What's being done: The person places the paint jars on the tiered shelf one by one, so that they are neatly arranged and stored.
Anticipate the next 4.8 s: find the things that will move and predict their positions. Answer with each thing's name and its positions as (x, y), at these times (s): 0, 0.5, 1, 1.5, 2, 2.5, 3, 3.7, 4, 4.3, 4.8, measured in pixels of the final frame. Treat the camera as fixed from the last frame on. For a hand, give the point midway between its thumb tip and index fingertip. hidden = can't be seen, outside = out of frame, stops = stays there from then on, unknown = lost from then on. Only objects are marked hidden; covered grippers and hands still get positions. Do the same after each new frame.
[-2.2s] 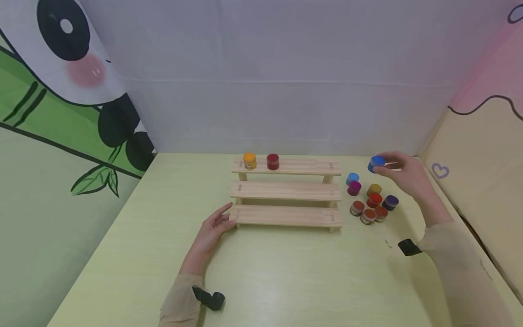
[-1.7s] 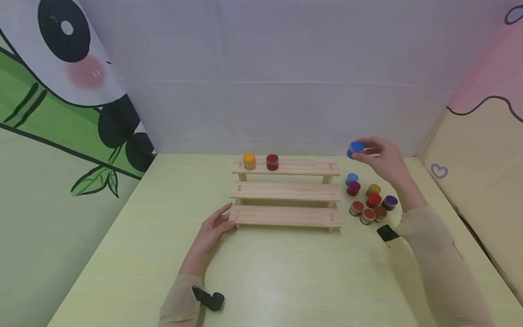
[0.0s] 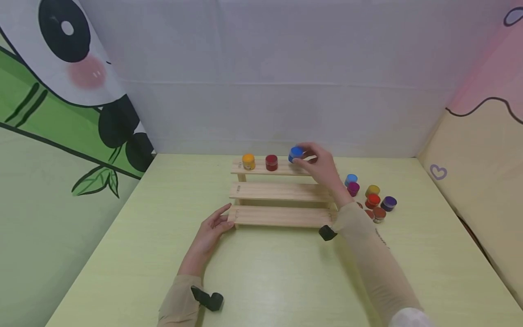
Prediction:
right hand: (288, 153) (286, 156) (286, 160) (286, 161) (286, 162) (286, 162) (292, 160) (308, 166) (320, 173) (332, 181) (345, 193)

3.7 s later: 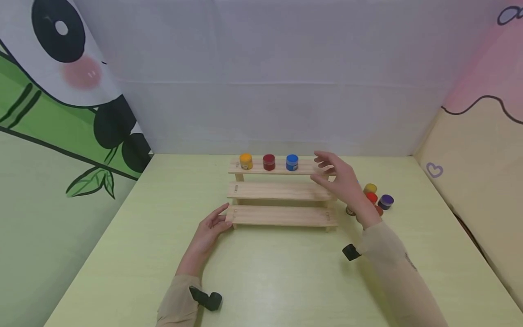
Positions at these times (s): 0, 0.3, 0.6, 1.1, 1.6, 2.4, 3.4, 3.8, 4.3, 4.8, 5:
brown paint jar: (364, 215) (364, 215) (364, 215) (364, 215) (364, 215) (363, 218) (362, 224) (362, 224) (364, 215) (362, 203) (359, 199)
right hand: (305, 165) (317, 172) (329, 180) (343, 192) (351, 205) (353, 214) (352, 225) (353, 223) (354, 215) (352, 203) (350, 197)

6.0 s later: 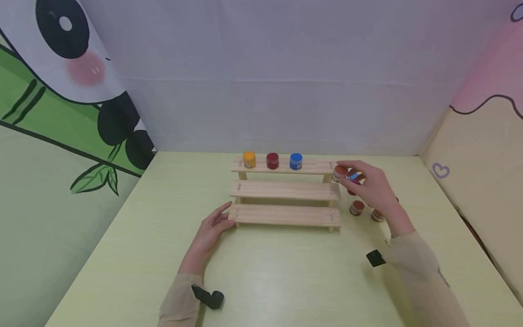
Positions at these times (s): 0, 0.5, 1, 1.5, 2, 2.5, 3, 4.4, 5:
brown paint jar: (340, 174) (330, 165) (324, 162) (321, 163) stops
right hand: (330, 172) (320, 163) (315, 159) (312, 160) (311, 161) (311, 161) (312, 160) (329, 161) (342, 168)

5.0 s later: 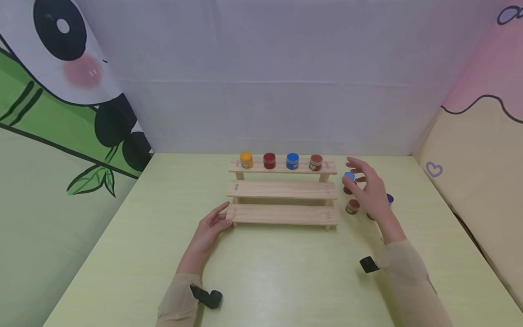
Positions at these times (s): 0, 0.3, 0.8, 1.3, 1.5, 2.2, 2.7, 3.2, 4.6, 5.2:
brown paint jar: (375, 211) (375, 211) (375, 211) (375, 211) (375, 211) (375, 212) (374, 213) (374, 212) (347, 195) (327, 192)
right hand: (338, 168) (346, 173) (359, 186) (364, 199) (364, 203) (365, 211) (366, 210) (364, 210) (338, 194) (317, 192)

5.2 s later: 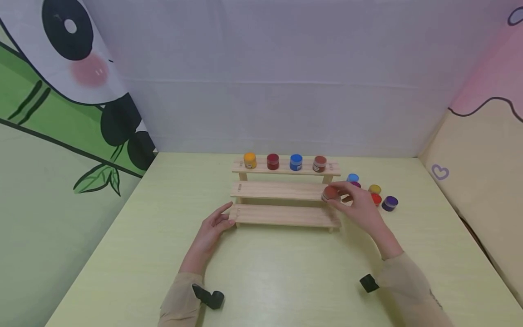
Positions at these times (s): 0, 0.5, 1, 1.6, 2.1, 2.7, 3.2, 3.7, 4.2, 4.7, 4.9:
brown paint jar: (330, 194) (310, 192) (289, 190) (268, 188) (257, 186) (250, 186) stops
right hand: (321, 193) (300, 191) (281, 189) (260, 187) (249, 185) (243, 184) (243, 184) (246, 186) (257, 188) (277, 188) (290, 187)

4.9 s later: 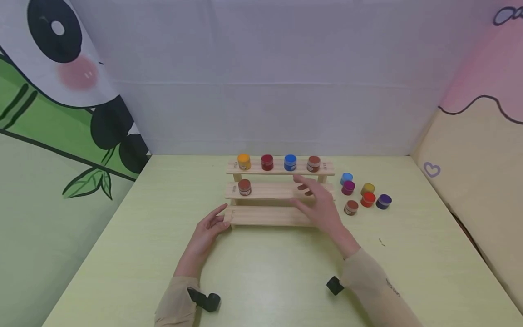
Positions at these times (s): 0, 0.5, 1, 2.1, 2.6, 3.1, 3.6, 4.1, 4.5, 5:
brown paint jar: (351, 207) (351, 207) (351, 207) (352, 208) (352, 207) (352, 198) (348, 189) (333, 188) (320, 185) (300, 182)
right hand: (284, 188) (315, 186) (336, 189) (342, 204) (342, 204) (342, 196) (340, 189) (324, 186) (310, 184) (292, 180)

